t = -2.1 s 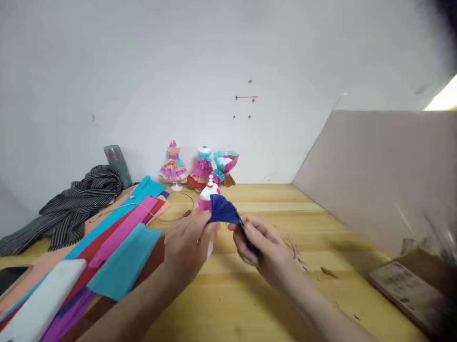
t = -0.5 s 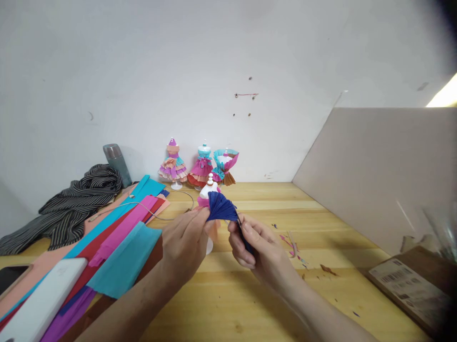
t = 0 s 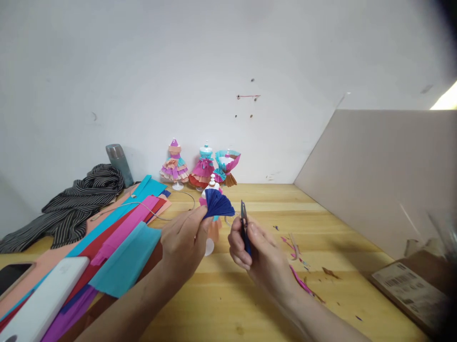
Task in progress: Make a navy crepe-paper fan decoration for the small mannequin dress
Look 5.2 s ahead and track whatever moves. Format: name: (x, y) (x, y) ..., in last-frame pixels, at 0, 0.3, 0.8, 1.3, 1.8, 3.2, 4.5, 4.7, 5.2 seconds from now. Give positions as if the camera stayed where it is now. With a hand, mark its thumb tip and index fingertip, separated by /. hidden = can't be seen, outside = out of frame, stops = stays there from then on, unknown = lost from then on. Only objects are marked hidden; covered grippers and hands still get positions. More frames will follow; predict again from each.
navy pleated crepe-paper fan: (218, 203) (216, 204) (216, 203) (218, 204) (217, 203) (219, 206) (225, 211) stops
small blue-handled thread snips: (245, 229) (240, 240) (236, 243) (236, 243) (238, 242) (239, 240) (256, 226) (259, 231) (256, 230)
left hand: (207, 215)/(208, 211) (208, 217)/(210, 210) (207, 216)/(208, 210) (208, 217)/(210, 211) (209, 215)/(211, 210) (210, 219)/(211, 210) (223, 223)/(221, 224) (223, 223)/(223, 223) (222, 220)/(221, 221)
right hand: (247, 221)/(236, 230) (241, 229)/(230, 240) (236, 229)/(227, 240) (236, 229)/(227, 240) (240, 227)/(228, 237) (239, 225)/(229, 237) (254, 233)/(239, 227) (250, 233)/(242, 232) (249, 232)/(244, 235)

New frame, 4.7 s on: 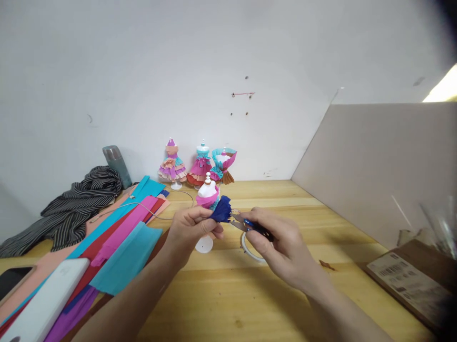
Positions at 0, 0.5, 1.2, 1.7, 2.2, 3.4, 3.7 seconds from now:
navy pleated crepe-paper fan: (222, 210) (220, 210) (221, 209) (228, 214) (236, 224) (226, 241) (229, 239)
small blue-handled thread snips: (253, 226) (251, 226) (248, 229) (254, 227) (257, 225) (258, 237) (254, 229)
left hand: (219, 220)/(219, 220) (217, 217)/(218, 218) (219, 217)/(217, 219) (223, 225)/(224, 231) (223, 232)/(230, 232) unknown
right hand: (244, 229)/(237, 228) (244, 227)/(239, 231) (244, 232)/(238, 229) (227, 231)/(233, 188) (227, 235)/(232, 189) (230, 239)/(233, 188) (230, 239)/(233, 185)

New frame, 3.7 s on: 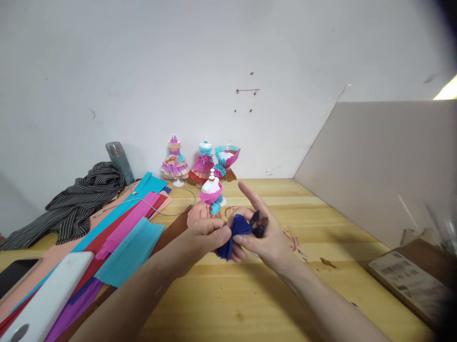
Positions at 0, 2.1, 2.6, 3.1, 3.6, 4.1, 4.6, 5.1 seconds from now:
navy pleated crepe-paper fan: (233, 235) hidden (229, 215) (229, 216) (231, 219) (230, 214) (215, 202) (219, 204)
small blue-handled thread snips: (259, 225) (257, 219) (255, 221) (256, 216) (254, 223) (257, 221) (235, 222) (235, 220)
right hand: (235, 234)/(237, 182) (250, 221)/(234, 219) (238, 225)/(239, 223) (236, 221)/(238, 222) (230, 224)/(239, 230) (237, 223)/(240, 228) (236, 224)/(223, 232) (234, 225)/(229, 233)

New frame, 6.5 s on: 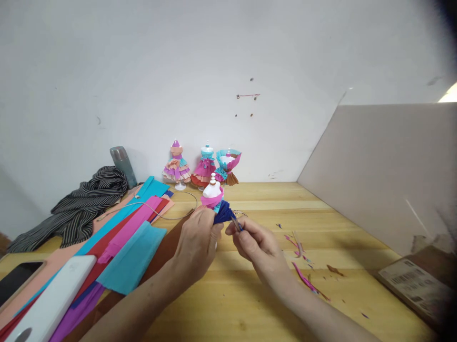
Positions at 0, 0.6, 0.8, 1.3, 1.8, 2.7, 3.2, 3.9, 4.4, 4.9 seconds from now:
navy pleated crepe-paper fan: (224, 213) (224, 214) (225, 215) (222, 213) (218, 209) (233, 224) (225, 216) stops
small blue-handled thread snips: (239, 225) (238, 226) (240, 224) (238, 224) (239, 224) (256, 226) (246, 228) (243, 237) (239, 232) (237, 229)
left hand: (216, 220)/(219, 228) (219, 221)/(219, 229) (218, 221)/(221, 228) (215, 220)/(219, 227) (212, 216)/(217, 221) (230, 231)/(226, 247) (219, 222)/(218, 236) (220, 221)/(220, 229) (220, 220)/(219, 227) (220, 222)/(221, 226)
right hand: (239, 229)/(229, 237) (239, 228)/(236, 245) (241, 229)/(233, 242) (239, 230)/(229, 238) (240, 229)/(230, 238) (235, 227)/(242, 231) (250, 231)/(234, 236) (245, 234)/(232, 244) (240, 233)/(231, 244) (238, 233)/(227, 241)

